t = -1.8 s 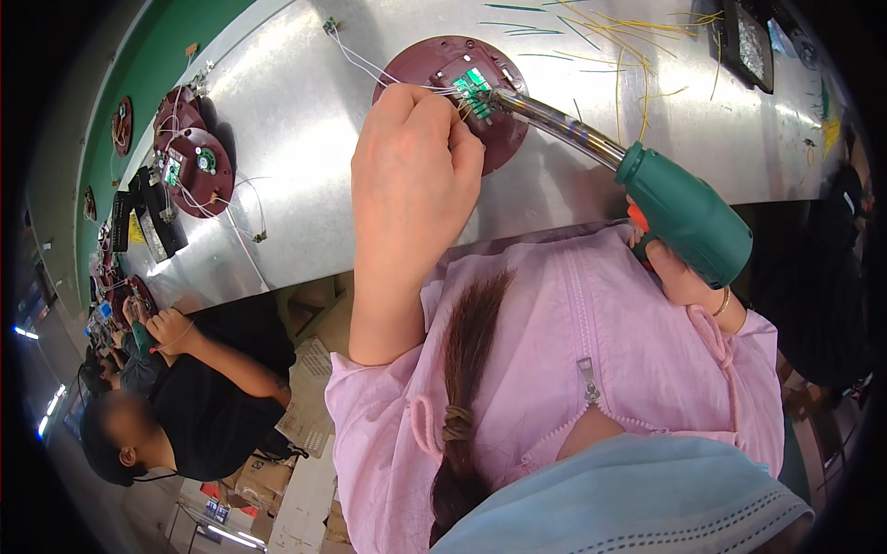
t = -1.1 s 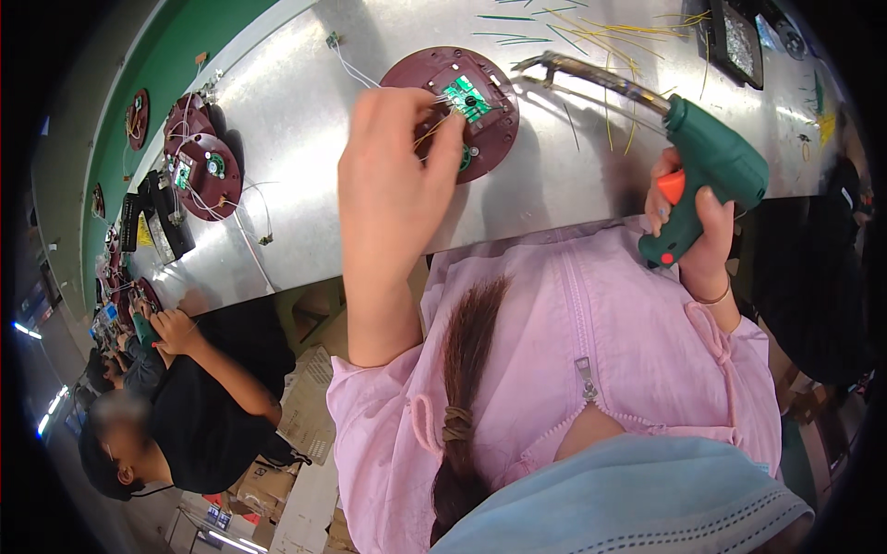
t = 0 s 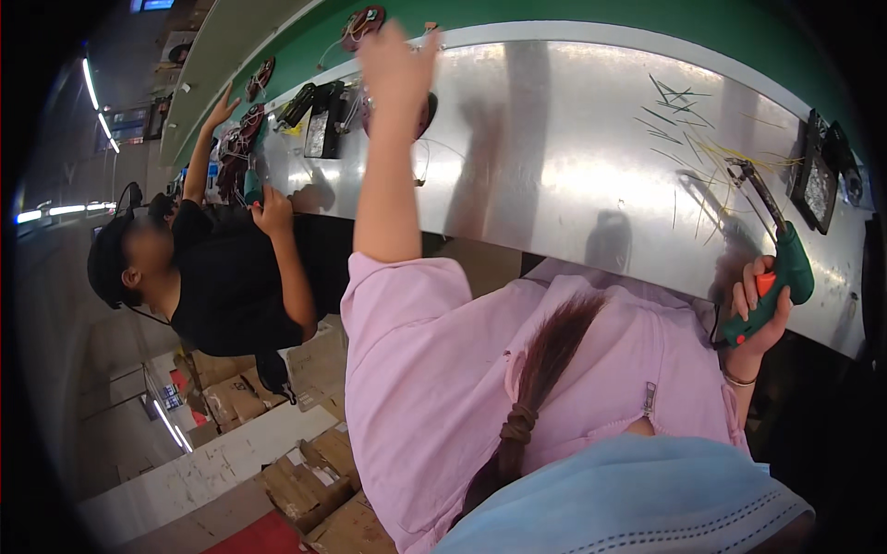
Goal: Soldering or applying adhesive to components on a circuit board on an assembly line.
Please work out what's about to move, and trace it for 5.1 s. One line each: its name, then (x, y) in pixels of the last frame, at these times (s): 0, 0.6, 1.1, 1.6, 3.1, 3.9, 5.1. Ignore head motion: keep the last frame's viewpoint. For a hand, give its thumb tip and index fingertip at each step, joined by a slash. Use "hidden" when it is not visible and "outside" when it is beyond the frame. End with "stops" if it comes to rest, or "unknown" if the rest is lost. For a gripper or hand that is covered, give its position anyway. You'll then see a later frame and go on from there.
green soldering gun with orange trigger: (790, 263) (791, 267) (792, 267) (792, 265) (745, 330) (739, 329) (769, 262)
maroon round housing with circuit board and wires: (420, 114) (401, 98) (638, 216) stops
left hand: (443, 37)/(395, 29) (406, 79)/(364, 75) (643, 252)/(673, 193) (623, 249)/(609, 200) (629, 207)/(627, 203) stops
right hand: (787, 290)/(765, 257) (788, 293)/(766, 257) (789, 294)/(765, 258) (788, 297)/(763, 259) (705, 342)/(717, 304) (700, 341)/(726, 297) (757, 288)/(739, 252)

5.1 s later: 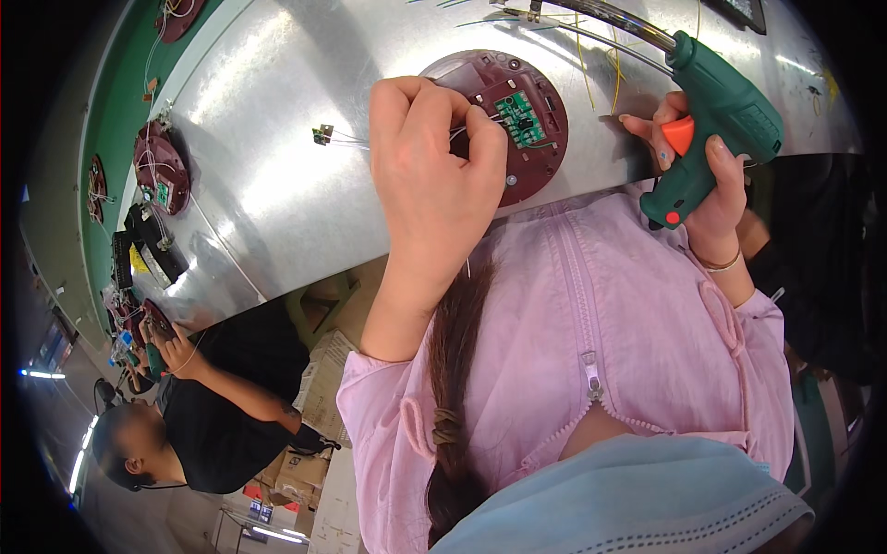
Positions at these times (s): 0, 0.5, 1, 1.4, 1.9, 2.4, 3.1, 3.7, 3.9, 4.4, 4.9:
green soldering gun with orange trigger: (718, 97) (717, 96) (717, 88) (718, 89) (732, 166) (701, 218) (698, 213) (719, 181) (757, 174) (777, 185) (772, 183)
maroon round housing with circuit board and wires: (496, 126) (496, 126) (496, 126) (496, 126) (496, 126) (496, 126) (496, 126) (496, 126) (503, 125) (558, 100) (558, 100)
left hand: (470, 115)/(465, 118) (472, 115)/(464, 117) (369, 168)/(373, 150) (458, 230)/(445, 218) (446, 130)/(443, 128) (464, 134)/(462, 130) (464, 132)/(462, 128) (461, 131)/(446, 114) (506, 164)/(500, 79) (523, 23)/outside (533, 8)/outside
right hand: (715, 140)/(664, 95) (711, 136)/(662, 94) (712, 131)/(665, 89) (710, 127)/(663, 82) (705, 213)/(680, 147) (652, 234)/(653, 196) (650, 232)/(649, 197) (692, 214)/(671, 163) (736, 212)/(712, 149) (766, 213)/(730, 161) (762, 209)/(728, 162)

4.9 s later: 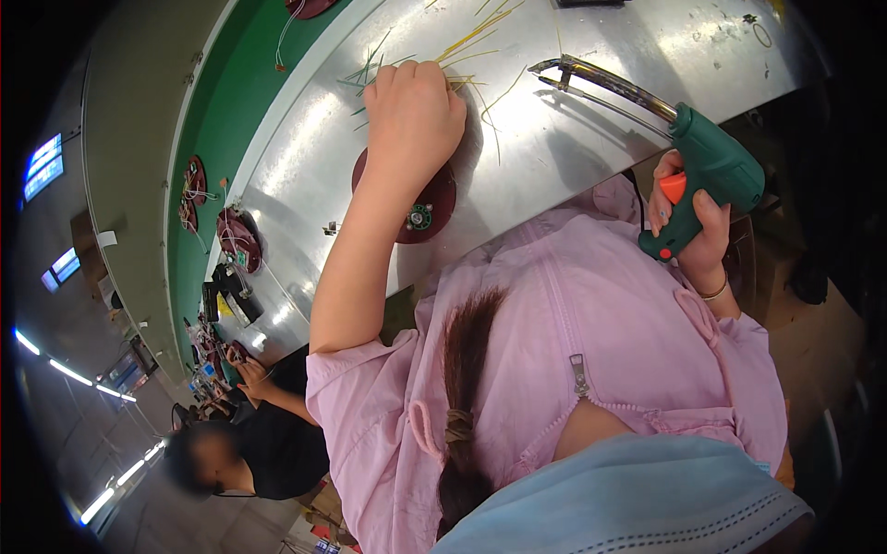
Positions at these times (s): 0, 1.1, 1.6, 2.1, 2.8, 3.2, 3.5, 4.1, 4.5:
green soldering gun with orange trigger: (715, 155) (715, 146) (729, 137) (731, 137) (714, 120) (710, 122) (644, 112) (552, 153) (584, 175)
short yellow wires: hidden hidden hidden hidden (523, 85) (522, 109) (528, 179) (482, 228) (410, 196)
left hand: (445, 94)/(437, 88) (481, 88)/(453, 91) (464, 87)/(452, 89) (516, 75)/(496, 70) (518, 89)/(505, 81) (515, 119)/(507, 110) (540, 179)/(532, 176) (484, 232)/(478, 227) (416, 201)/(409, 200)
right hand: (703, 188)/(664, 155) (703, 180)/(670, 142) (719, 172)/(678, 137) (725, 172)/(681, 132) (712, 149)/(663, 115) (691, 161)/(658, 116) (582, 186)/(580, 107) (510, 219)/(489, 159) (562, 223)/(537, 172)

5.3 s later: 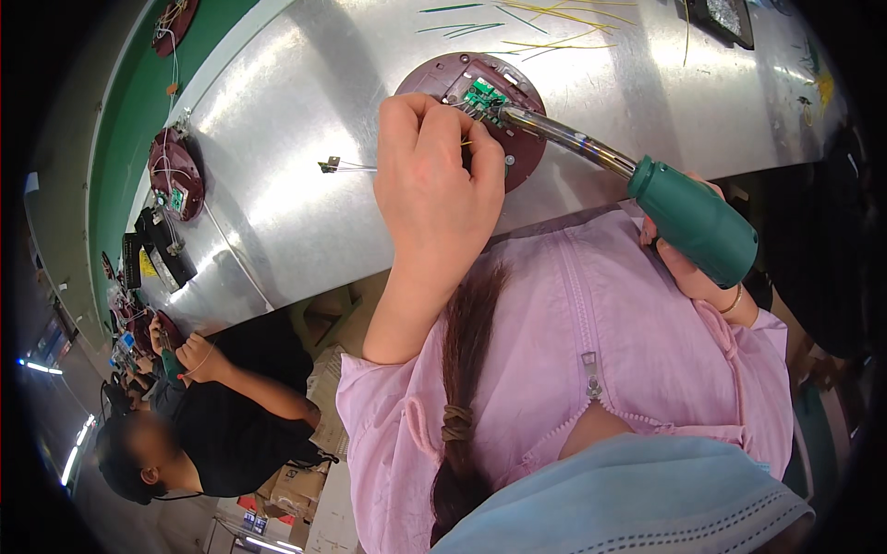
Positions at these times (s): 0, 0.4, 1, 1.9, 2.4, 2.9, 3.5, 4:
green soldering gun with orange trigger: (686, 215) (683, 216) (709, 158) (630, 110) (692, 133) (694, 215) (684, 218) (715, 182)
short yellow wires: (470, 137) (475, 139) (475, 137) (542, 181) (509, 158) (483, 123) stops
left hand: (474, 130)/(464, 131) (477, 130)/(468, 130) (478, 129)/(465, 128) (546, 197)/(537, 176) (506, 173)/(503, 161) (478, 132)/(469, 130) stops
right hand: (647, 239)/(644, 202) (640, 244)/(656, 172) (705, 192)/(660, 142) (565, 186)/(561, 137) (634, 182)/(613, 129) (653, 240)/(653, 201) (646, 245)/(643, 209) (683, 217)/(661, 176)

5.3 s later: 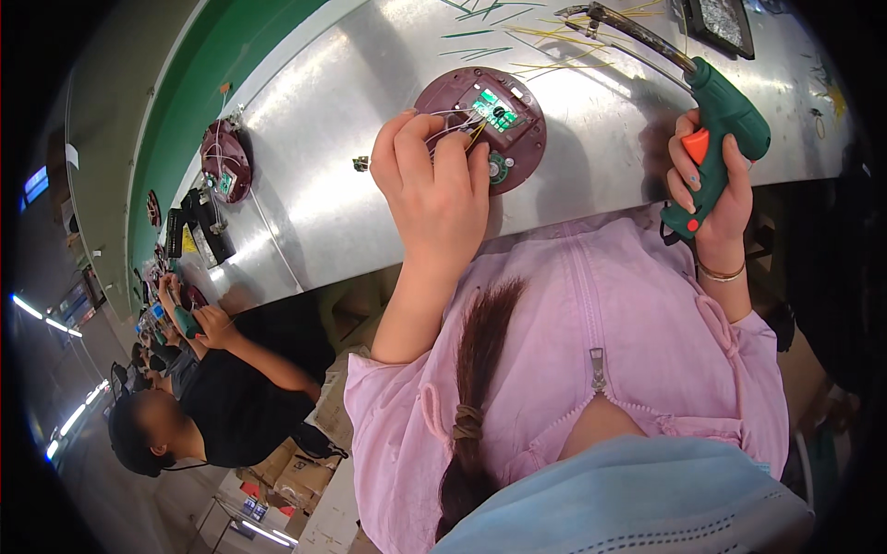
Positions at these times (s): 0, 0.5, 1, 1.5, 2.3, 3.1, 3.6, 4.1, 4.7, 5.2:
green soldering gun with orange trigger: (726, 111) (726, 130) (698, 198) (694, 216) (711, 184) (719, 102) stops
maroon round housing with circuit board and wires: (480, 130) (482, 127) (482, 127) (482, 127) (482, 127) (482, 127) (489, 119) (380, 30) hidden hidden
maroon round housing with circuit board and orange tab: (226, 162) (226, 162) (226, 162) (226, 162) (226, 162) (226, 162) (226, 162) (226, 162) (226, 162) (205, 173)
short yellow wires: (475, 134) (482, 132) (487, 130) (489, 129) (492, 126) (494, 123) (486, 124) hidden hidden hidden
left hand: (479, 152)/(468, 140) (480, 145)/(477, 140) (484, 142)/(478, 141) (484, 138)/(477, 139) (488, 134)/(481, 134) (488, 130)/(482, 131) (498, 151)/(477, 120) (398, 27)/(358, 1) (237, 102)/(204, 119) (236, 158)/(203, 167)
right hand: (730, 138)/(686, 111) (724, 163)/(684, 124) (660, 233)/(653, 191) (654, 249)/(655, 205) (681, 215)/(663, 179) (737, 127)/(689, 110) (738, 122)/(690, 105) (737, 126)/(693, 109) (731, 118)/(691, 100) (732, 119)/(692, 100)

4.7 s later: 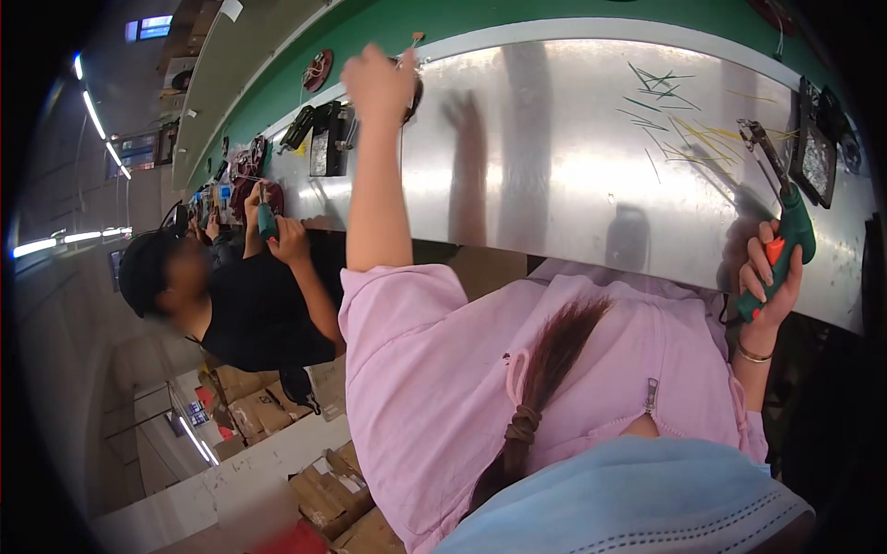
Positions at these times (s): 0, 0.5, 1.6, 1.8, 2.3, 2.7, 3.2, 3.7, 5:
green soldering gun with orange trigger: (794, 226) (794, 228) (792, 230) (791, 228) (791, 227) (779, 218) (749, 192) (760, 292) (745, 334)
maroon round housing with circuit board and orange tab: (409, 94) (377, 90) (622, 207) (651, 213) (640, 208) stops
left hand: (422, 52)/(384, 50) (397, 97)/(362, 87) (637, 212)/(679, 168) (642, 235)/(680, 186) (621, 210)/(625, 186) (648, 206)/(651, 201) (650, 211)/(649, 203) (635, 199)/(632, 195) unknown
right hand: (796, 248)/(772, 223) (797, 248)/(772, 223) (796, 246)/(769, 224) (796, 246)/(768, 224) (796, 248)/(767, 221) (786, 247)/(749, 217) (759, 222)/(708, 189) (733, 309)/(729, 269) (708, 340)/(720, 309)

